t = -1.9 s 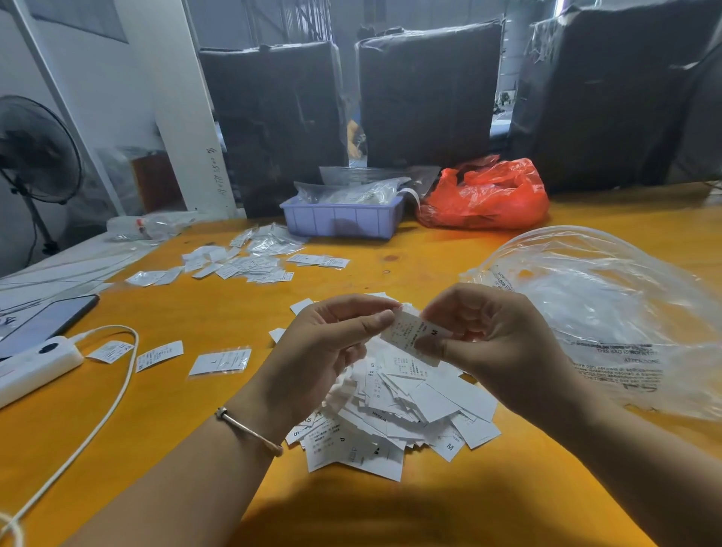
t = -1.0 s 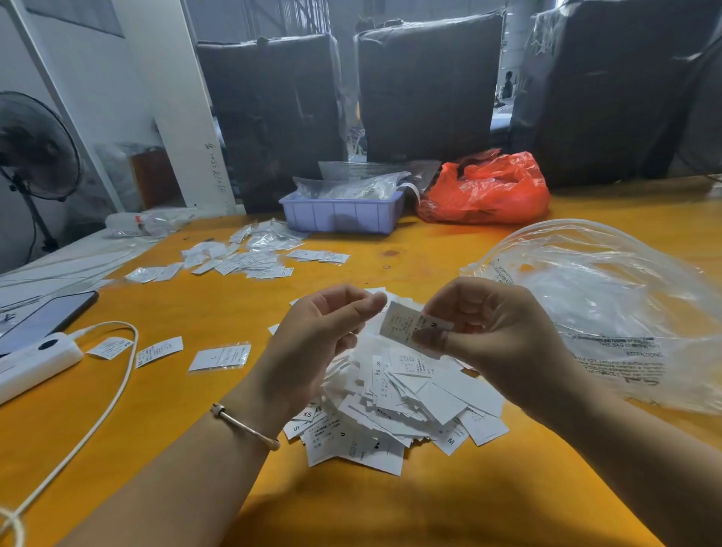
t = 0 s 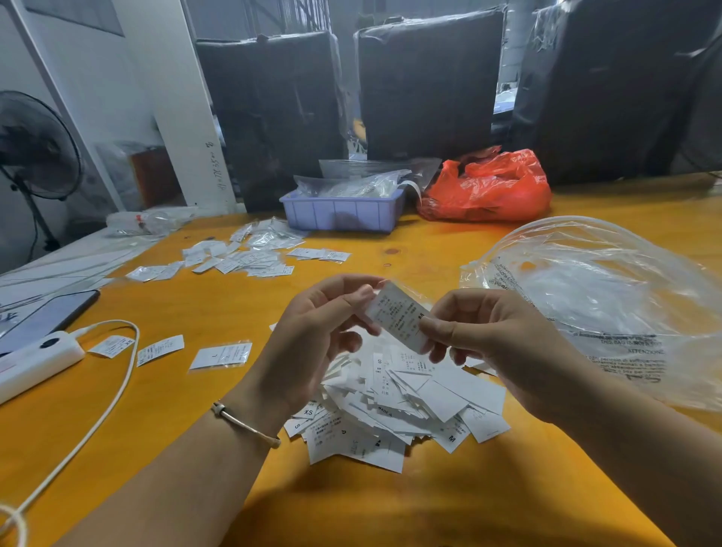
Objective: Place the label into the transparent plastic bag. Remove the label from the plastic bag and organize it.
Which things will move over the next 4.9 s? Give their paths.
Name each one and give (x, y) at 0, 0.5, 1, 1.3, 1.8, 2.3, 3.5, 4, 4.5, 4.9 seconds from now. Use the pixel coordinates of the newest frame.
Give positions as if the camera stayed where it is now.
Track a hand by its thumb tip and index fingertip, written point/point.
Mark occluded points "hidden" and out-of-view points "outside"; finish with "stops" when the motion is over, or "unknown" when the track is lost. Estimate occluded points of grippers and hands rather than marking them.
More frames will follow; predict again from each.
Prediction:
white label in a small clear bag: (400, 316) (418, 351) (409, 335) (407, 337) (387, 324) (221, 348) (229, 351) stops
small clear plastic bag: hidden hidden hidden hidden hidden hidden hidden hidden (560, 255) (442, 291)
left hand: (374, 292)/(393, 287) (406, 345)/(416, 315) (353, 311)/(377, 316) (404, 306)/(399, 327) (373, 294)/(374, 306) (227, 314)/(224, 318) (385, 330)/(385, 333) (384, 334)/(388, 337) (379, 333)/(384, 335) (388, 320)/(391, 313)
right hand: (423, 326)/(424, 339) (415, 356)/(436, 355) (428, 337)/(446, 342) (417, 339)/(441, 348) (416, 336)/(427, 348) (412, 342)/(414, 358) (533, 292)/(518, 293) (554, 302)/(556, 307) (576, 259)/(580, 263) (460, 288)/(467, 284)

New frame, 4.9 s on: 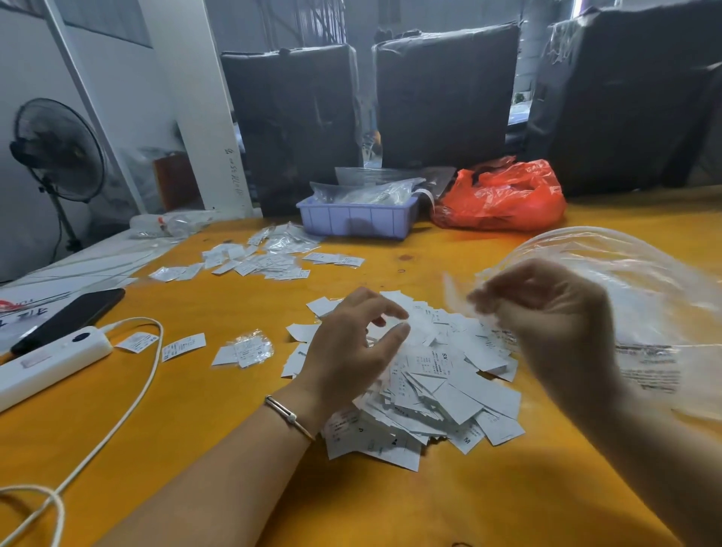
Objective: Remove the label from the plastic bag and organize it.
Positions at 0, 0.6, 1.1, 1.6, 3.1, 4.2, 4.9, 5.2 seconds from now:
small clear plastic bag: (459, 297) (425, 339) (418, 323) (399, 321) (400, 310) (398, 311) (420, 319) (411, 310)
white XS size label: hidden hidden (427, 363) (424, 362) (458, 308) (453, 309) (443, 326) (472, 301)
left hand: (404, 323)/(407, 317) (411, 329)/(411, 328) (394, 308)/(392, 314) (384, 307)/(378, 309) (378, 302)/(379, 305) (381, 301)/(380, 307) (401, 316)/(401, 317) (384, 308)/(397, 305)
right hand: (477, 293)/(483, 290) (436, 329)/(449, 323) (447, 313)/(442, 328) (418, 371)/(418, 342) (460, 330)/(462, 303) (462, 306)/(459, 303) (450, 315)/(442, 313) (479, 290)/(471, 293)

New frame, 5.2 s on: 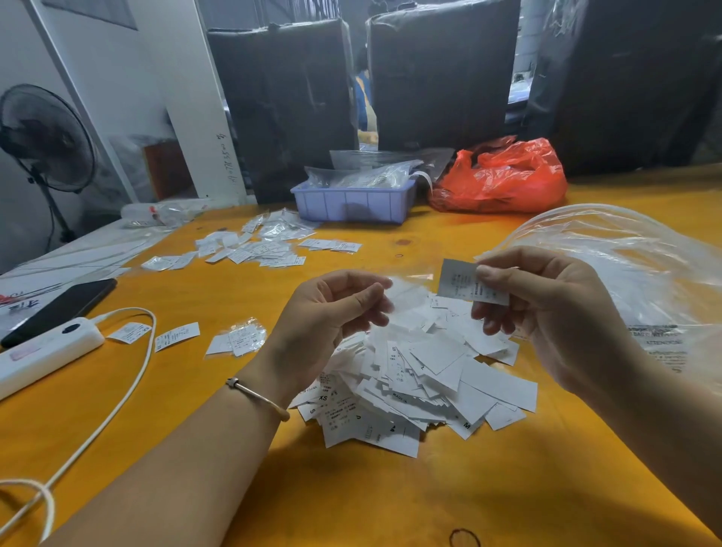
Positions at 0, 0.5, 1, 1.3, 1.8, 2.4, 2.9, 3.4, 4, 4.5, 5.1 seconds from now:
small clear plastic bag: (408, 293) (405, 296) (407, 294) (418, 297) (429, 320) (425, 320) (435, 326) (437, 329) (429, 321) (434, 333) (439, 331)
white XS size label: (472, 282) (465, 277) (469, 284) (448, 312) (441, 311) (478, 258) (459, 276) (452, 286) (462, 268) (443, 300) (454, 279)
left hand: (380, 292)/(394, 288) (380, 289)/(392, 290) (381, 291)/(390, 289) (398, 294)/(402, 295) (430, 325)/(426, 320) (418, 317)/(419, 313) (423, 317)/(428, 310) (421, 315)/(427, 315) (418, 316)/(421, 310) (419, 308)/(431, 309) (427, 332)/(430, 317)
right hand: (479, 272)/(471, 275) (478, 269)/(471, 274) (482, 273)/(471, 248) (438, 299)/(429, 315) (429, 326)/(434, 334) (482, 267)/(484, 251) (458, 278)/(459, 277) (453, 286)/(454, 289) (470, 274)/(452, 266) (438, 313)/(435, 321) (458, 300)/(447, 287)

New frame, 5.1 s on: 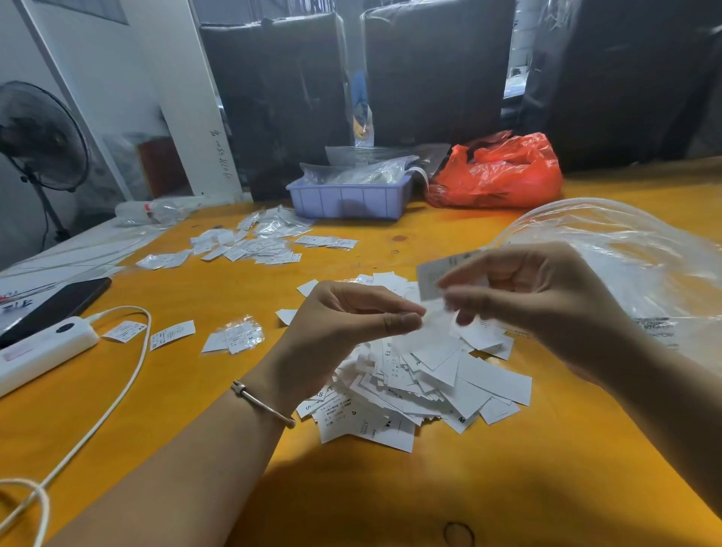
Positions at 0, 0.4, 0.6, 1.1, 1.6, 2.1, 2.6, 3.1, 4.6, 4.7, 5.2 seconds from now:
small clear plastic bag: (433, 326) (433, 325) (434, 327) (431, 329) (430, 326) (419, 324) (396, 311) (415, 326) (270, 322) stops
white XS size label: (448, 274) (455, 256) (448, 270) (444, 292) (435, 315) (419, 321) (396, 311) (414, 330) (270, 322) stops
left hand: (422, 328)/(424, 312) (421, 324)/(425, 312) (421, 323)/(427, 313) (412, 315)/(421, 318) (418, 312)/(429, 319) (415, 293)/(424, 312) (400, 280)/(414, 297) (413, 293)/(422, 275) (259, 328)/(243, 304) (257, 328)/(237, 297) (425, 355)/(417, 306)
right hand: (451, 295)/(441, 282) (462, 265)/(457, 206) (456, 273)/(451, 239) (459, 284)/(440, 261) (451, 292)/(427, 271) (439, 290)/(428, 287) (429, 326)/(425, 309) (434, 295)/(440, 307) (410, 347)/(407, 323) (406, 350)/(401, 319) (418, 341)/(407, 326)

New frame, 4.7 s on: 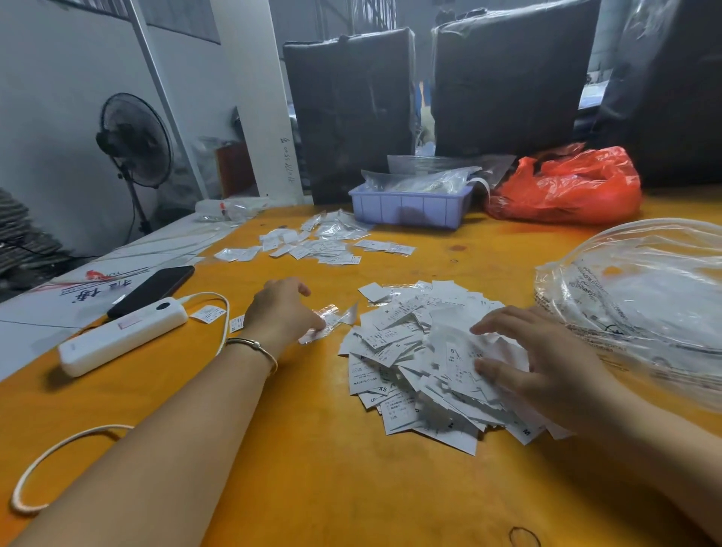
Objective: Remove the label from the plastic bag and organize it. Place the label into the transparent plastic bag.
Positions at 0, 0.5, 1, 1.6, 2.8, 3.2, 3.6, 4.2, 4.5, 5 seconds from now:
small clear plastic bag: hidden hidden hidden hidden (632, 239) (499, 313) (480, 319) (460, 300) (456, 299) (468, 304)
white printed label: hidden hidden hidden hidden (481, 350) (481, 350) (481, 350) (482, 350) (492, 337) (516, 310)
left hand: (322, 322)/(305, 292) (490, 364)/(482, 316) (494, 362)/(484, 340) (479, 335)/(466, 339) (472, 321)/(467, 319) (497, 312)/(493, 302) (472, 307)/(462, 312) (460, 314)/(447, 301) (453, 306)/(450, 296) (455, 302)/(459, 305)
right hand: (470, 357)/(466, 327) (481, 350)/(471, 334) (631, 292)/(614, 282) (655, 300)/(651, 302) (625, 248)/(629, 268) (488, 330)/(490, 341) (498, 322)/(495, 333) (475, 352)/(483, 339) (487, 333)/(499, 331) (513, 304)/(513, 290)

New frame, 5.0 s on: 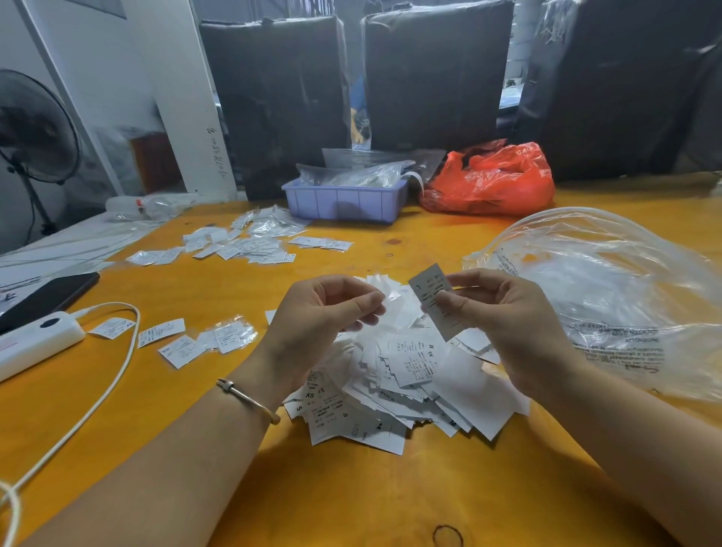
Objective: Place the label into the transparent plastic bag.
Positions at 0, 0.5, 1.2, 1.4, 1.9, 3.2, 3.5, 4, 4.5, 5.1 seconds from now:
small clear plastic bag: (393, 299) (398, 305) (401, 313) (403, 315) (403, 316) (404, 317) (406, 316) (406, 322) (402, 336) (396, 330)
white printed label: (439, 301) (439, 297) (446, 297) (445, 296) (440, 306) (454, 287) (449, 298) (440, 318) (428, 331) (402, 327)
left hand: (380, 297)/(384, 300) (386, 304)/(392, 306) (385, 306)/(396, 311) (388, 312)/(397, 315) (389, 311)/(398, 315) (394, 318)/(397, 309) (393, 308)/(399, 310) (394, 312)/(398, 314) (408, 334)/(406, 335) (408, 326)/(403, 323)
right hand: (437, 295)/(437, 282) (439, 292)/(447, 307) (442, 302)/(437, 300) (443, 297)/(438, 301) (430, 313)/(437, 314) (450, 290)/(446, 294) (443, 299)/(444, 306) (438, 319)/(435, 326) (425, 328)/(425, 337) (427, 311)/(424, 294)

